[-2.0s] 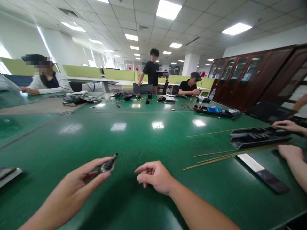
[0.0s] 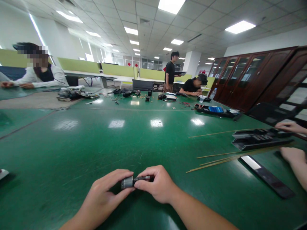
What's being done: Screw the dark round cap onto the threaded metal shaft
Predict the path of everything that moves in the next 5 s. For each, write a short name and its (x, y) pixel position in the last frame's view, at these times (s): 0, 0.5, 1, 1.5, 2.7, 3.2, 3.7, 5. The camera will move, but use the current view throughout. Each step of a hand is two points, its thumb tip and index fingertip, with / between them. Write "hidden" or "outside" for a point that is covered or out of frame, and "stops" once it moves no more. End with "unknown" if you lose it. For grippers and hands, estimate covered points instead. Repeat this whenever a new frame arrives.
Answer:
right hand: (136, 185)/(135, 183) (136, 185)/(135, 182) (136, 185)/(135, 182) (137, 184)/(136, 181) (137, 184)/(136, 177) stops

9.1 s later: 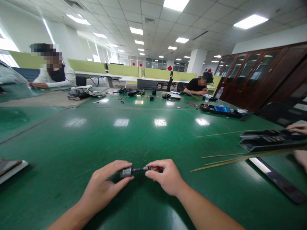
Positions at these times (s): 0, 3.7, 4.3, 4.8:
right hand: (146, 173)/(145, 169) (141, 211)/(135, 200) (143, 221)/(135, 200) (148, 179)/(146, 172)

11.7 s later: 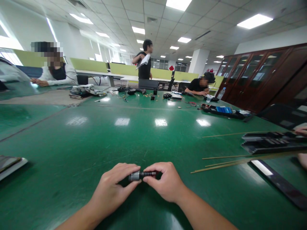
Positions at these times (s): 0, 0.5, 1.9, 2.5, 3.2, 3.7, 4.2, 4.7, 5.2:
threaded metal shaft with dark round cap: (141, 174) (141, 175) (139, 173) (139, 174) (138, 172) (137, 172) stops
left hand: (137, 179)/(140, 168) (137, 180)/(140, 169) (135, 178)/(138, 167) (134, 178)/(138, 167) (134, 177)/(136, 166) stops
right hand: (146, 179)/(143, 175) (146, 179)/(143, 175) (146, 177)/(144, 173) (146, 177)/(145, 173) (147, 176)/(145, 171) stops

